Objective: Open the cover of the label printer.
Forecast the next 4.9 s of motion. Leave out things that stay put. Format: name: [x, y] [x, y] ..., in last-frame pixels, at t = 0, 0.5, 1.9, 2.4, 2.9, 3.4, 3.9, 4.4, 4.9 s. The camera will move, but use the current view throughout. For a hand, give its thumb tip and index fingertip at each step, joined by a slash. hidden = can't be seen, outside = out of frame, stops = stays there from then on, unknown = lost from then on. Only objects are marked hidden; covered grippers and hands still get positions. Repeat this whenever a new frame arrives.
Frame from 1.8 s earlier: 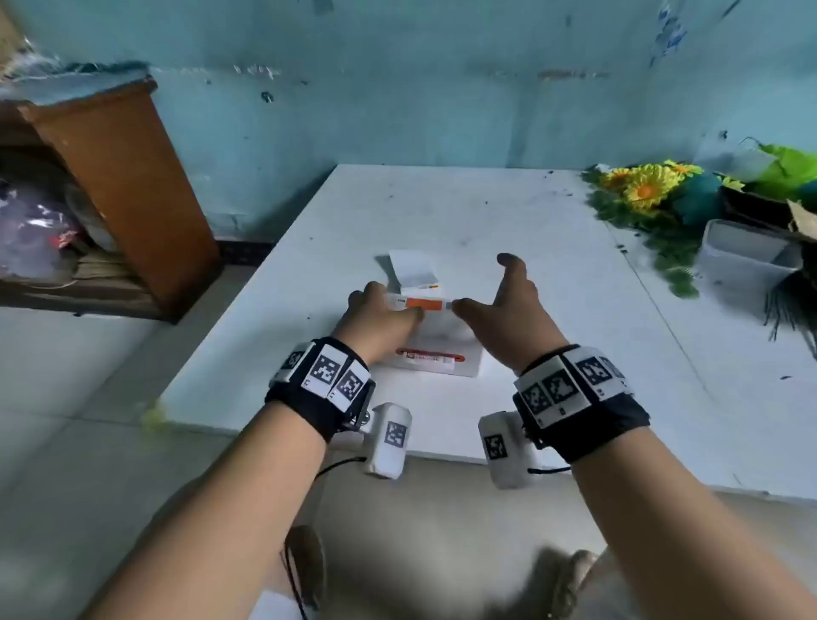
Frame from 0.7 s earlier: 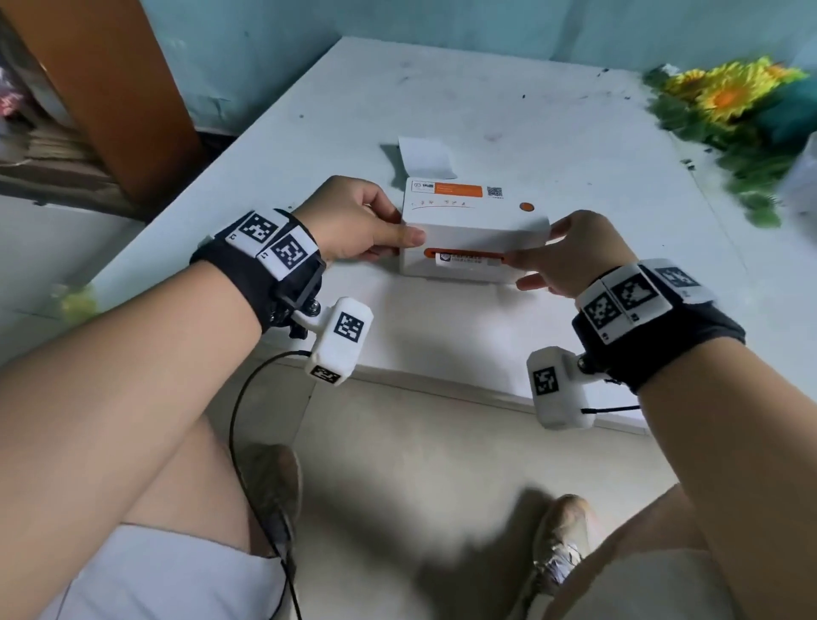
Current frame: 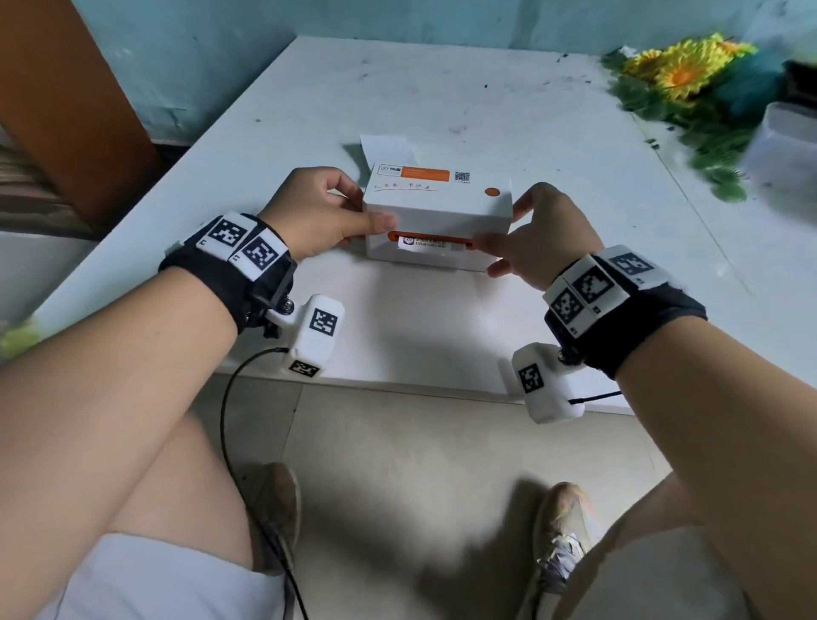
left hand: [394, 227]/[365, 208] [396, 224]/[363, 208] [399, 235]/[365, 222] [400, 235]/[370, 224] [402, 235]/[369, 226] [402, 234]/[368, 224] [400, 228]/[368, 224] [404, 199]/[370, 205] [402, 148]/[380, 226]
right hand: [479, 232]/[510, 217] [480, 227]/[512, 220] [477, 230]/[516, 225] [477, 231]/[513, 231] [476, 233]/[513, 227] [481, 233]/[518, 226] [482, 232]/[521, 226] [489, 208]/[526, 213] [483, 174]/[521, 182]

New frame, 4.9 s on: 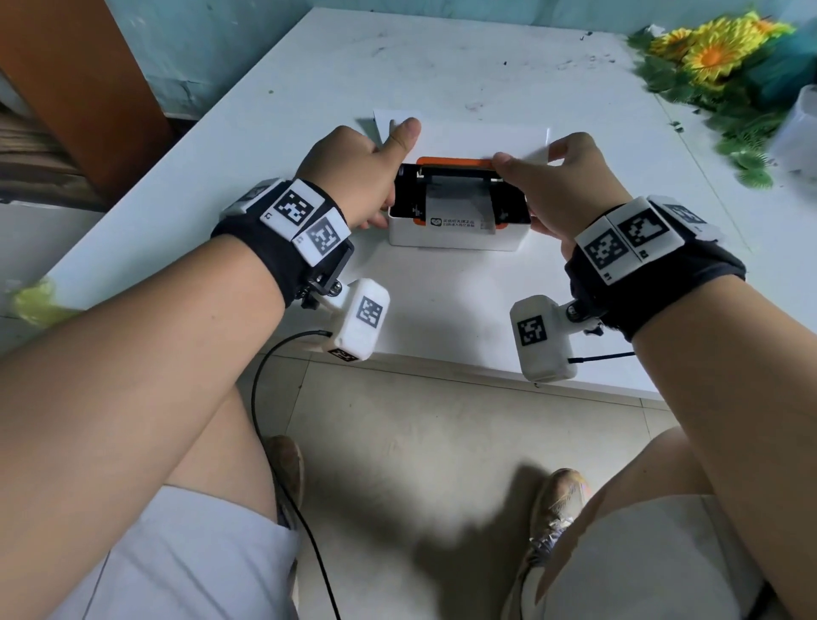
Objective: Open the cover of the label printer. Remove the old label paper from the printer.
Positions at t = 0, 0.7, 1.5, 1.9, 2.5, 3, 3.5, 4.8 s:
white and orange label printer: [462, 187] [463, 175] [463, 162] [461, 160] [459, 175] [460, 174] [460, 175] [469, 171]
printed label paper: [458, 207] [458, 207] [458, 207] [441, 199] [455, 205] [458, 202] [439, 203] [469, 194]
left hand: [416, 115]/[390, 197] [428, 168]/[415, 159] [431, 189]/[412, 160] [428, 188]/[408, 146] [423, 187]/[371, 141] [432, 201]/[405, 159] [419, 199]/[395, 153] [425, 197]/[404, 161]
right hand: [497, 145]/[537, 156] [506, 145]/[523, 180] [462, 226]/[497, 163] [456, 225]/[501, 160] [475, 195]/[486, 189] [475, 204]/[512, 181] [462, 240]/[452, 222] [491, 220]/[460, 219]

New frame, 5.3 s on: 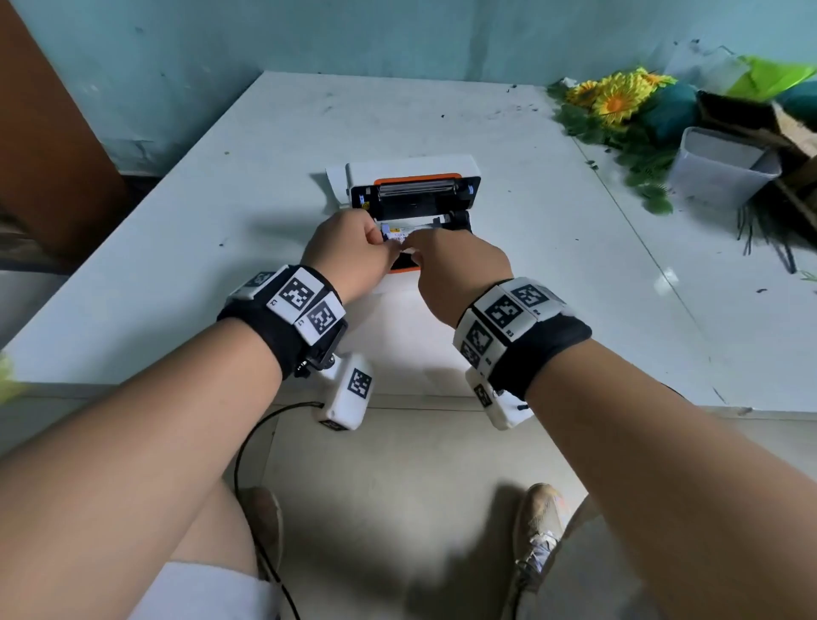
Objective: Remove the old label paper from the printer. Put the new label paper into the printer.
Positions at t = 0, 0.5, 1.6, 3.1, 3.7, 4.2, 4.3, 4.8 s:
white and orange label printer: [414, 215] [414, 215] [414, 215] [373, 227] [409, 220] [453, 222] [470, 219] [462, 217]
printed label paper: [401, 238] [421, 268] [507, 290] hidden hidden [484, 296] stops
left hand: [393, 240]/[377, 253] [404, 236]/[399, 248] [441, 233]/[449, 235] [308, 217]/[328, 221] [352, 186]/[350, 214] [367, 178]/[380, 195] [371, 195]/[384, 203] [363, 210]/[369, 221]
right hand: [434, 261]/[402, 248] [448, 267]/[439, 282] [496, 286]/[506, 289] [413, 225]/[434, 215] [424, 196]/[490, 152] [471, 186]/[521, 198] [483, 182]/[530, 203] [487, 179]/[564, 184]

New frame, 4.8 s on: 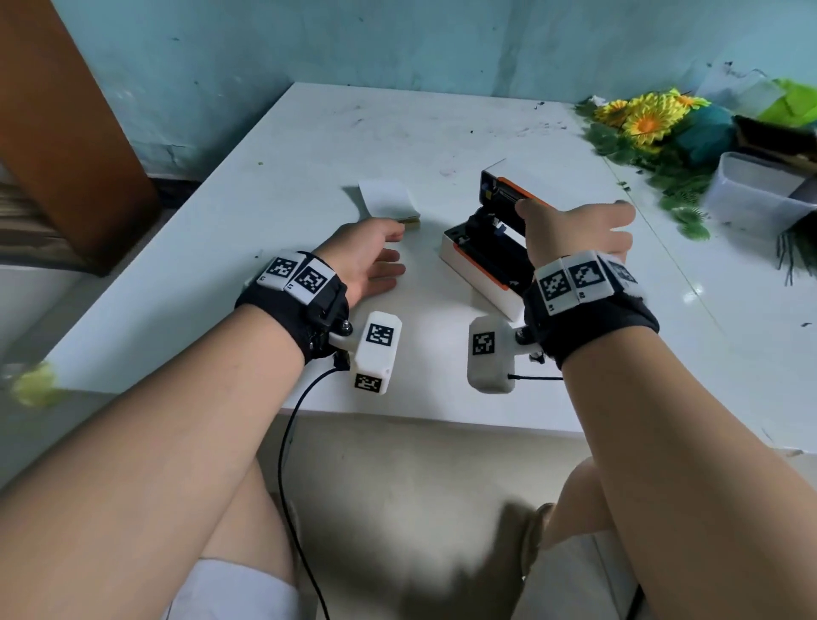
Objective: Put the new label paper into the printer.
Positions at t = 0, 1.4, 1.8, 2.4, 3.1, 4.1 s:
white and orange label printer: [502, 240] [466, 275] stops
blank white label paper: [388, 201] [352, 198] [352, 201] [370, 205] [362, 201] [368, 206]
left hand: [403, 229]/[407, 241] [352, 199]/[363, 217] [353, 199]/[364, 218] [356, 194]/[368, 213] [359, 204]/[369, 216] [367, 184]/[384, 191]

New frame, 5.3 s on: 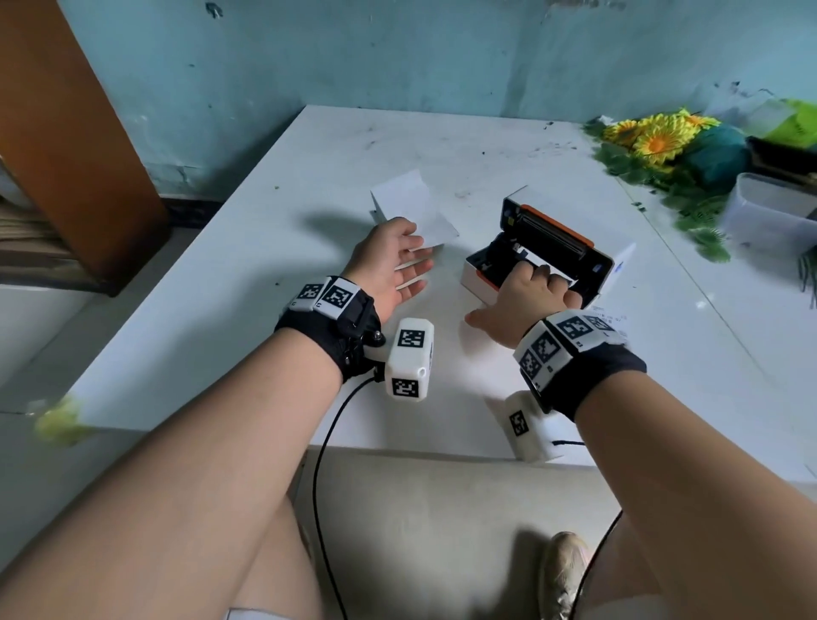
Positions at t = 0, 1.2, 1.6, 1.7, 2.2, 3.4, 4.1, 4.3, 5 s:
white and orange label printer: [546, 258] [479, 286] [474, 288] [472, 289] [454, 286] [454, 296] stops
blank white label paper: [414, 211] [409, 197] [413, 201] [413, 202] [410, 201] [431, 215] [441, 218] [436, 219] [433, 220]
left hand: [416, 231]/[426, 241] [439, 207]/[450, 238] [427, 213]/[453, 250] [420, 210]/[446, 245] [403, 222]/[430, 243] [400, 243]/[422, 261] [392, 253]/[420, 265] [387, 251]/[417, 263] [389, 246]/[418, 262]
right hand: [476, 313]/[523, 278] [513, 326]/[444, 301] [500, 308]/[518, 297] [529, 278]/[545, 258] [529, 272]/[510, 262] [495, 222]/[472, 242] [494, 224]/[478, 244] [494, 224]/[479, 241] [491, 226]/[463, 255]

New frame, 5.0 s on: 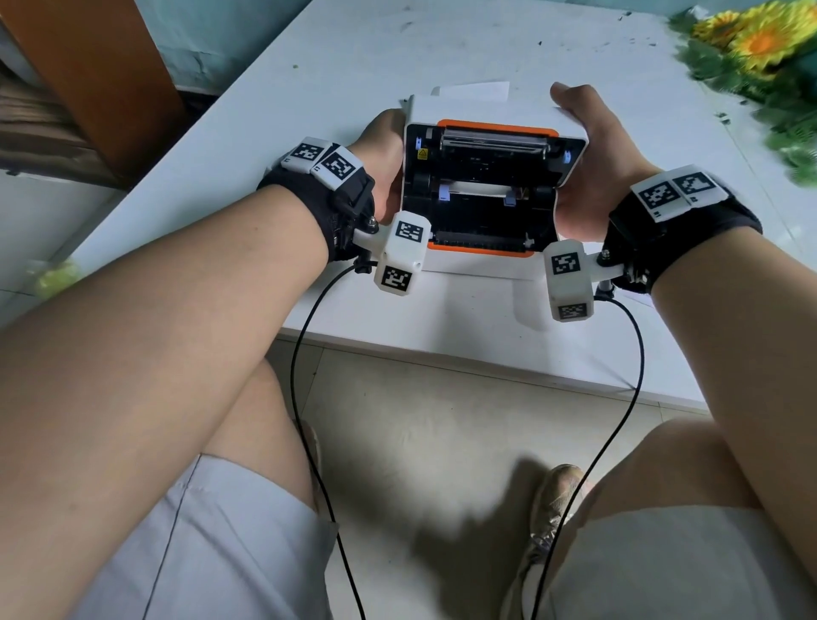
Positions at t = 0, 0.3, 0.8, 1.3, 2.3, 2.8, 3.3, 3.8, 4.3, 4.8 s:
blank white label paper: [472, 93] [475, 94] [475, 96] [478, 190] [477, 193] [478, 195] [479, 197] [478, 202] stops
left hand: [417, 127]/[448, 152] [422, 139]/[444, 157] [419, 136]/[443, 156] [413, 118]/[442, 150] [415, 134]/[439, 152] [418, 123]/[428, 146] [415, 141]/[441, 156] [407, 138]/[439, 160] [411, 135]/[439, 158] [421, 108]/[435, 146]
right hand: [543, 99]/[503, 145] [544, 99]/[511, 140] [542, 102]/[508, 144] [539, 99]/[526, 160] [548, 102]/[516, 161] [569, 114]/[520, 154] [562, 116]/[515, 154] [571, 117]/[521, 149] [549, 101]/[528, 143] [528, 110]/[516, 131]

